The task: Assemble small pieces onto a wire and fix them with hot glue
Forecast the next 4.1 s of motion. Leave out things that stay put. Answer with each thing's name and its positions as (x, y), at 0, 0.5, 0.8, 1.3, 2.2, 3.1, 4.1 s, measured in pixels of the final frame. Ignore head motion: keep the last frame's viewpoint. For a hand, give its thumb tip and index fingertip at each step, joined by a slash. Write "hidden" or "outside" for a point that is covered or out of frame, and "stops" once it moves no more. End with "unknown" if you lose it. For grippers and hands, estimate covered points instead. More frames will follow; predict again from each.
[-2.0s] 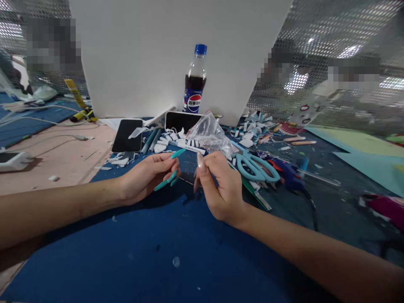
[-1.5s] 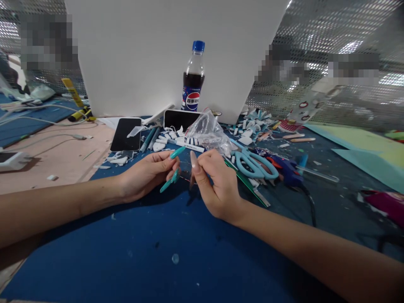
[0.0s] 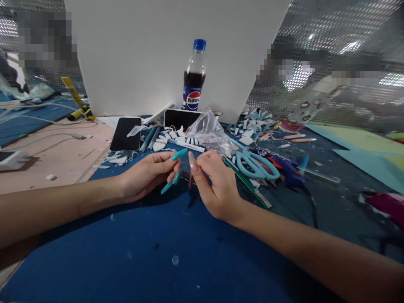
left hand: (180, 157)/(172, 173) (182, 160)/(177, 171) (181, 163)/(177, 172) (174, 162)/(166, 175) (168, 159)/(161, 173) (174, 158)/(168, 171) (158, 140)/(156, 150)
right hand: (192, 165)/(200, 185) (188, 168)/(192, 188) (187, 168)/(193, 187) (197, 156)/(193, 179) (184, 167)/(193, 184) (185, 164)/(189, 180) (190, 156)/(194, 176)

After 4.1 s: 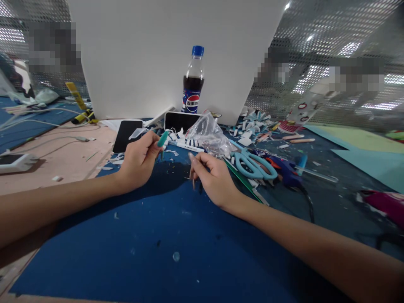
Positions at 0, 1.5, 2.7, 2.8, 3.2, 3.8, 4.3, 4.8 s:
left hand: (159, 142)/(157, 152) (170, 162)/(165, 170) (162, 170)/(156, 173) (160, 168)/(156, 173) (167, 166)/(161, 174) (157, 144)/(156, 152) (163, 163)/(157, 171) (165, 163)/(159, 173)
right hand: (189, 157)/(193, 176) (186, 167)/(187, 185) (196, 152)/(192, 170) (197, 152)/(193, 170) (201, 150)/(196, 167) (201, 157)/(196, 173) (202, 153)/(198, 172) (205, 147)/(199, 165)

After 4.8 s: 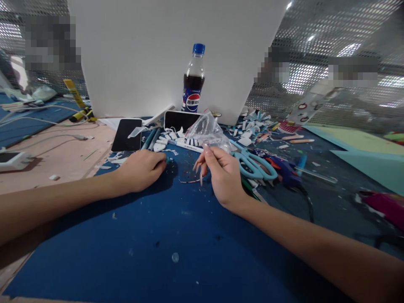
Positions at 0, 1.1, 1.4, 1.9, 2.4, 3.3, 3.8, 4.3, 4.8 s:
thin wire strung with small beads: (191, 181) (196, 183) (196, 182) (196, 180) (201, 179) (201, 180) (196, 178) (197, 178) (198, 180)
left hand: (165, 163)/(158, 172) (181, 173)/(182, 172) (187, 169)/(181, 170) (186, 160)/(178, 161) (191, 166)/(188, 166) (186, 158)/(182, 163) (182, 160)/(179, 167) (179, 173)/(175, 178) (191, 166)/(187, 165)
right hand: (205, 146)/(200, 165) (210, 144)/(205, 164) (212, 143)/(206, 163) (212, 143)/(209, 160) stops

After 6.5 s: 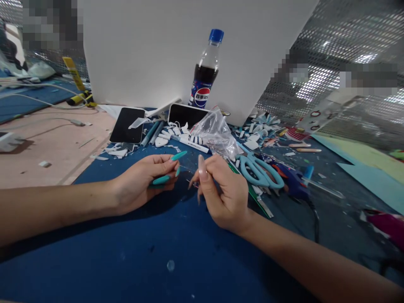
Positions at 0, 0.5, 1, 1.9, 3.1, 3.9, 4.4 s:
left hand: (179, 162)/(173, 173) (181, 162)/(173, 173) (182, 163)/(172, 175) (171, 168)/(162, 178) (183, 174)/(172, 172) (168, 143)/(162, 158) (167, 139)/(162, 152)
right hand: (202, 170)/(200, 193) (200, 171)/(200, 195) (195, 173)/(195, 192) (199, 171)/(185, 161) (213, 151)/(207, 168) (215, 148)/(211, 166) (211, 150)/(207, 166)

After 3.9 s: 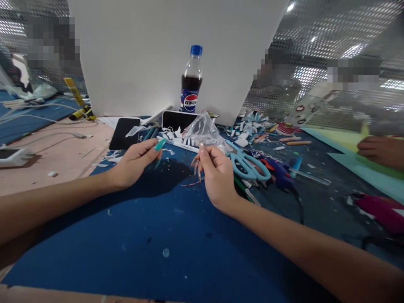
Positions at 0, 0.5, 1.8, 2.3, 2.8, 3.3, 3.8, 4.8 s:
thin wire strung with small beads: (192, 183) (188, 182) (185, 184) (186, 183) (186, 183) (196, 187) (192, 185) (182, 184)
left hand: (160, 146)/(156, 160) (159, 143)/(155, 155) (150, 140)/(146, 144) (156, 142)/(148, 148) (160, 144)/(152, 152) (166, 148)/(156, 154) (171, 161)/(163, 167) (171, 177)/(174, 175)
right hand: (201, 147)/(198, 164) (197, 149)/(194, 164) (190, 162)/(187, 178) (193, 154)/(191, 170) (190, 155)/(192, 174) (196, 157)/(198, 177) (191, 159)/(194, 179) (182, 171)/(198, 192)

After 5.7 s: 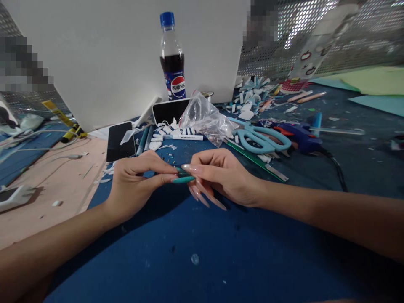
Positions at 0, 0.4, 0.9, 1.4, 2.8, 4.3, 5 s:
thin wire strung with small beads: (191, 182) (191, 182) (192, 181) (193, 178) (187, 190) (190, 178) (190, 178)
left hand: (177, 174)/(178, 173) (177, 174)/(178, 173) (177, 174)/(178, 174) (177, 168)/(177, 175) (174, 177)/(167, 191) (172, 159)/(168, 162) (168, 156)/(164, 163)
right hand: (186, 166)/(211, 187) (186, 166)/(210, 187) (186, 165)/(209, 184) (186, 170)/(199, 183) (177, 170)/(188, 190) (196, 137)/(205, 154) (198, 136)/(206, 152)

